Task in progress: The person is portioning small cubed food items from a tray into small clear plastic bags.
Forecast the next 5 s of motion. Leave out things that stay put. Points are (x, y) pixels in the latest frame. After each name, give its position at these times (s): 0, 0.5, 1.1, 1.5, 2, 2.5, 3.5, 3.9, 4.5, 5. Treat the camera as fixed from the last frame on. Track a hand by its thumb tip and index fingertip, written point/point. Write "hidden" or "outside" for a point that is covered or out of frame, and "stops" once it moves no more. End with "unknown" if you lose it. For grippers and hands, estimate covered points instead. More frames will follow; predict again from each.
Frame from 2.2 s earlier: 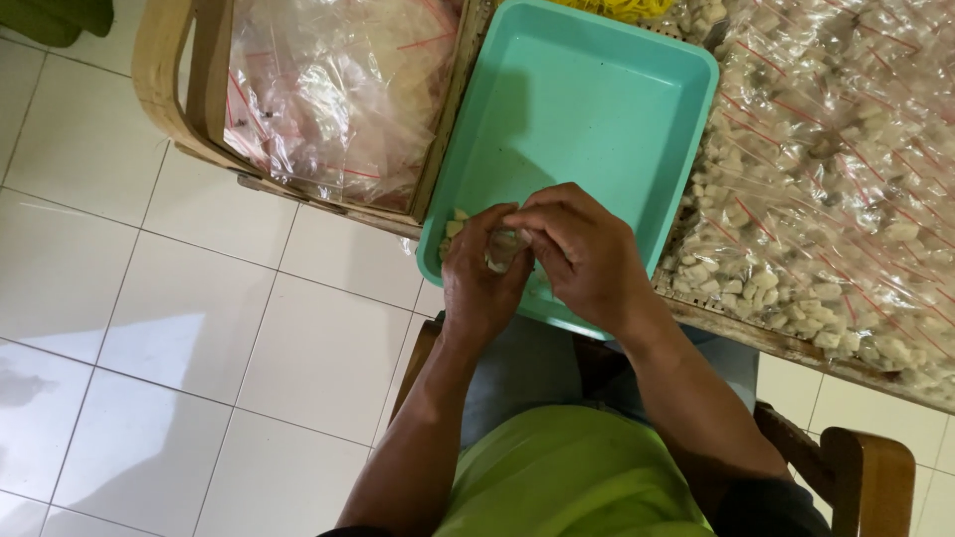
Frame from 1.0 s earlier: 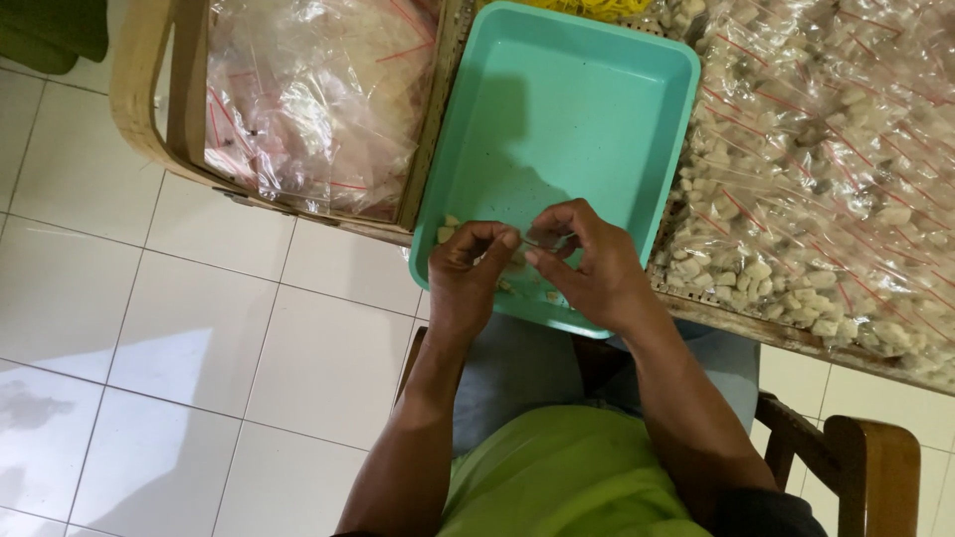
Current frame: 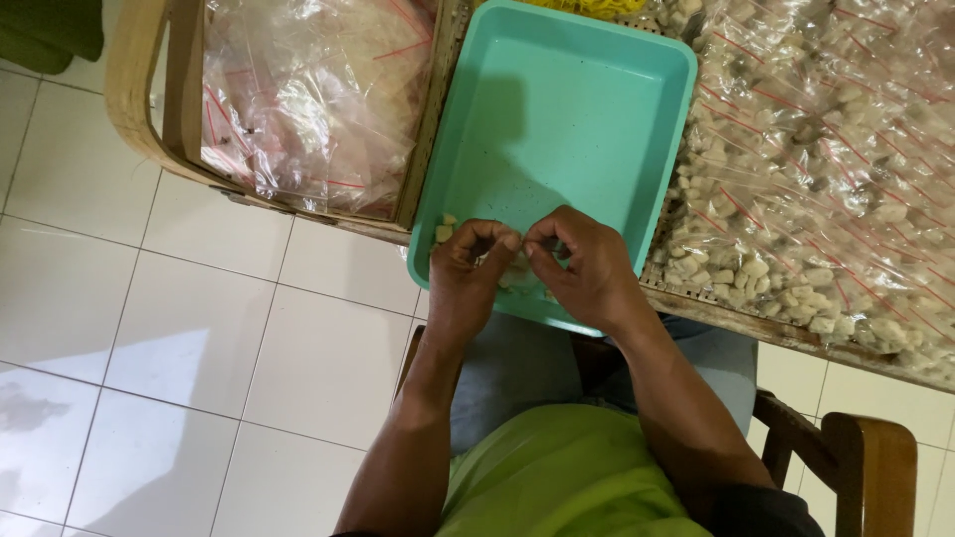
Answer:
small clear zip bag filled with food cubes: (519, 265) (520, 261) (522, 261) (519, 259) (520, 263) (518, 137) outside outside hidden hidden
left hand: (513, 236)/(512, 240) (506, 232)/(507, 235) (498, 227)/(500, 236) (494, 224)/(492, 232) (500, 225)/(510, 235) (539, 258)/(538, 264) (560, 292)/(545, 292) (559, 287)/(544, 288) (575, 303)/(560, 293) (632, 354)/(619, 350)
right hand: (529, 252)/(531, 251) (543, 246)/(541, 248) (553, 248)/(550, 251) (550, 254)/(549, 255) (542, 254)/(535, 251) (547, 137)/(550, 138) outside outside (757, 279)/(751, 259) (730, 283)/(770, 269)

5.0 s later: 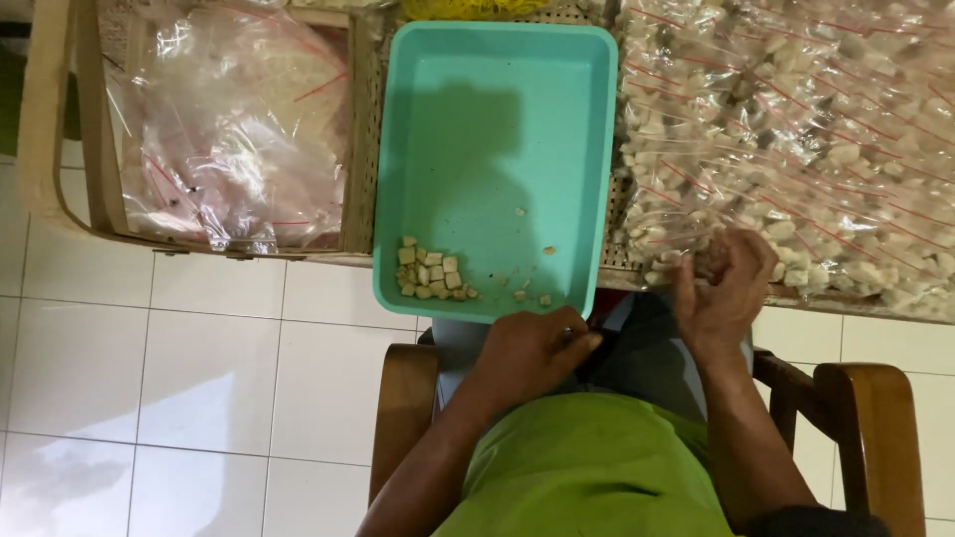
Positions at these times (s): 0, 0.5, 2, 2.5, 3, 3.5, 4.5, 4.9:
small empty clear zip bag: hidden hidden hidden hidden (171, 149) (197, 164) (496, 211) (493, 208)
left hand: (591, 342)/(580, 339) (591, 343)/(581, 340) (546, 283)/(540, 304) (602, 250)/(601, 266) (610, 248)/(611, 261) (605, 268)/(607, 279) (492, 225)/(498, 217) (491, 226)/(505, 220)
right hand: (685, 254)/(720, 234) (664, 259)/(691, 252) (346, 244)/(334, 215) (177, 199)/(136, 158) (211, 204)/(179, 168) (198, 176)/(215, 168) (504, 204)/(496, 208) (508, 221)/(496, 206)

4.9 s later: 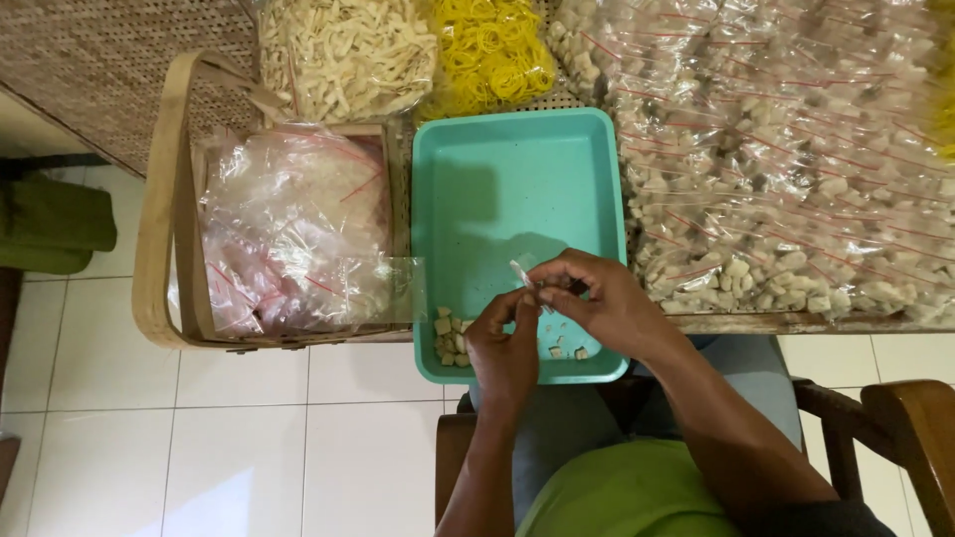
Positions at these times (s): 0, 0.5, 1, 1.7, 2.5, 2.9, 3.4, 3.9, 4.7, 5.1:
small empty clear zip bag: (525, 279) (539, 291) (536, 285) (532, 289) (531, 285) (537, 292) (533, 290) (545, 303) stops
left hand: (524, 295)/(536, 287) (538, 304)/(544, 294) (531, 301)/(540, 296) (531, 302)/(538, 298) (531, 299)/(542, 297) (539, 309)/(546, 300) (533, 308)/(544, 304) (542, 311)/(550, 303) stops
right hand: (542, 289)/(528, 277) (556, 291)/(542, 281) (555, 291)/(543, 284) (548, 292)/(538, 284) (552, 292)/(540, 285) (551, 295)/(548, 293) (550, 298)/(543, 292) (556, 302)/(555, 298) (559, 299)/(553, 295) (560, 299)/(548, 294)

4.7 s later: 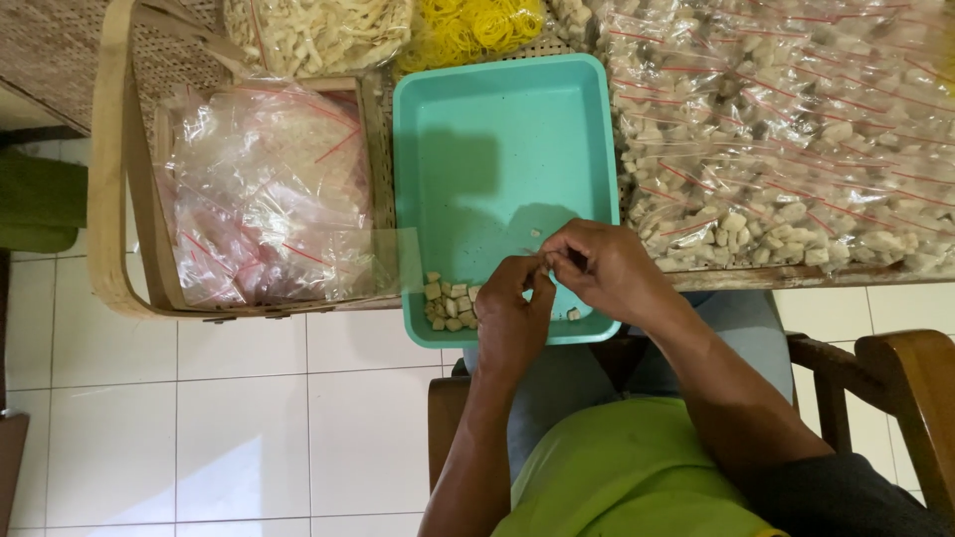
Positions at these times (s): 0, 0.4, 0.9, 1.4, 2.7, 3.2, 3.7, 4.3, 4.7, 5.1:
small empty clear zip bag: (542, 258) (539, 254) (546, 278) (551, 272) (538, 269) (543, 270) (563, 279) (552, 255) stops
left hand: (538, 269)/(544, 262) (537, 271)/(545, 265) (538, 273)/(551, 294) (533, 255)/(542, 259) (515, 256)/(526, 263) (523, 253)/(532, 257) (546, 273)/(555, 266) (542, 266)/(547, 262) stops
right hand: (552, 255)/(546, 252) (553, 255)/(540, 251) (546, 260)/(529, 243) (553, 252)/(551, 248) (543, 246)/(542, 245) (546, 252)/(543, 253) (555, 250)/(544, 246) (561, 245)/(560, 226) (557, 261)/(556, 255) (569, 258)/(565, 255)

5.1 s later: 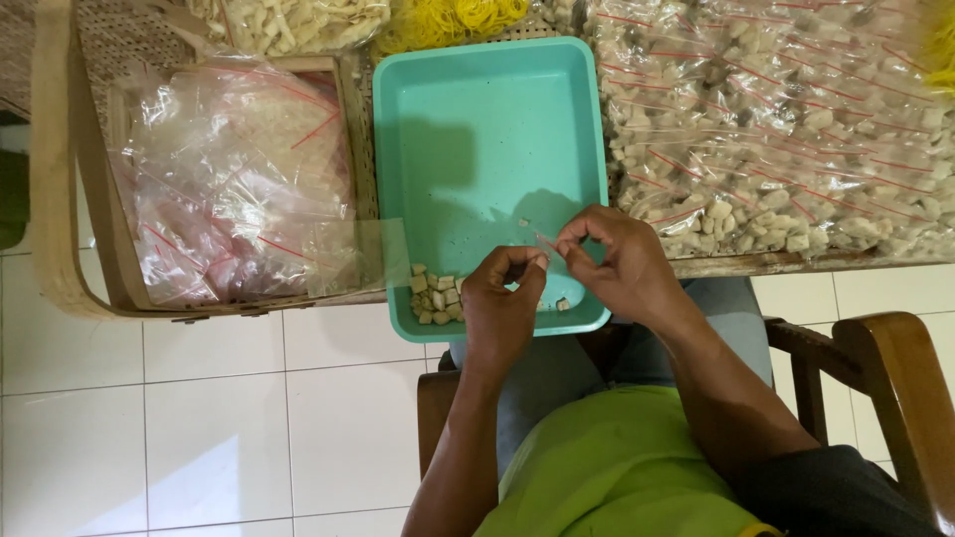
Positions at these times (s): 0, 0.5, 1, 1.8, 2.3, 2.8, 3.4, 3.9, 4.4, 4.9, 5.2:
small empty clear zip bag: (543, 243) (545, 241) (535, 240) (546, 258) (538, 255) (524, 266) (527, 274) (550, 264) (545, 272) (546, 287) (537, 280)
left hand: (536, 258)/(543, 252) (536, 262)/(542, 257) (540, 264)/(547, 259) (543, 258)/(543, 262) (532, 265)/(531, 271) (517, 266)/(516, 248) (520, 270)/(517, 253) (559, 291)/(546, 221) (563, 292)/(540, 237) (579, 302)/(557, 263) (566, 289)/(545, 252)
right hand: (565, 249)/(561, 246) (564, 243)/(562, 223) (552, 255)/(548, 251) (550, 249)/(547, 245) (554, 246)/(551, 241) (549, 264)/(536, 259) (552, 307)/(546, 294) (562, 271)/(554, 266) (556, 286)/(548, 289) (548, 304)/(536, 277) (540, 315)/(530, 290)

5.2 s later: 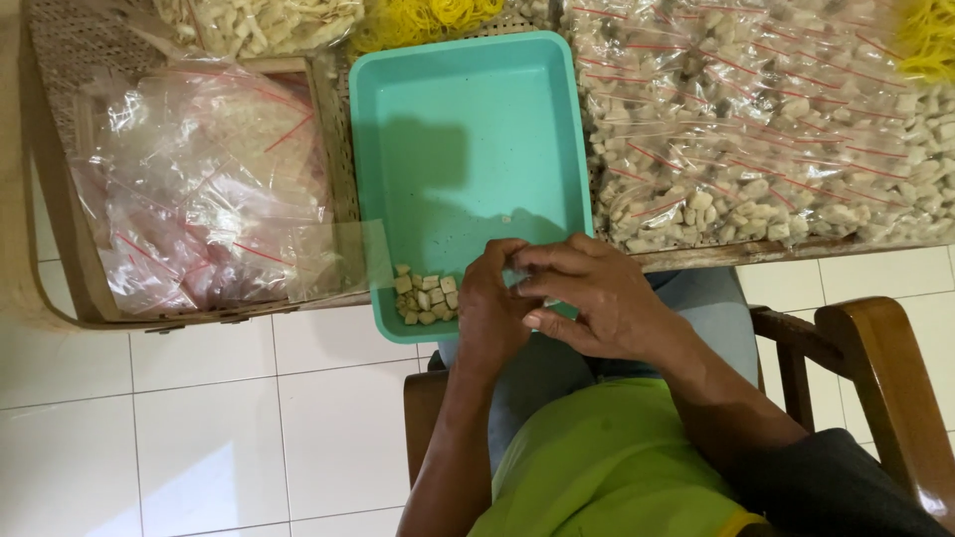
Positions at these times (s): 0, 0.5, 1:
small empty clear zip bag: (518, 277) (522, 280) (545, 278)
left hand: (548, 285)/(526, 249) (550, 285)/(532, 253) (563, 276)/(551, 262)
right hand: (519, 313)/(509, 288) (526, 313)/(526, 294) (582, 252)/(563, 256)

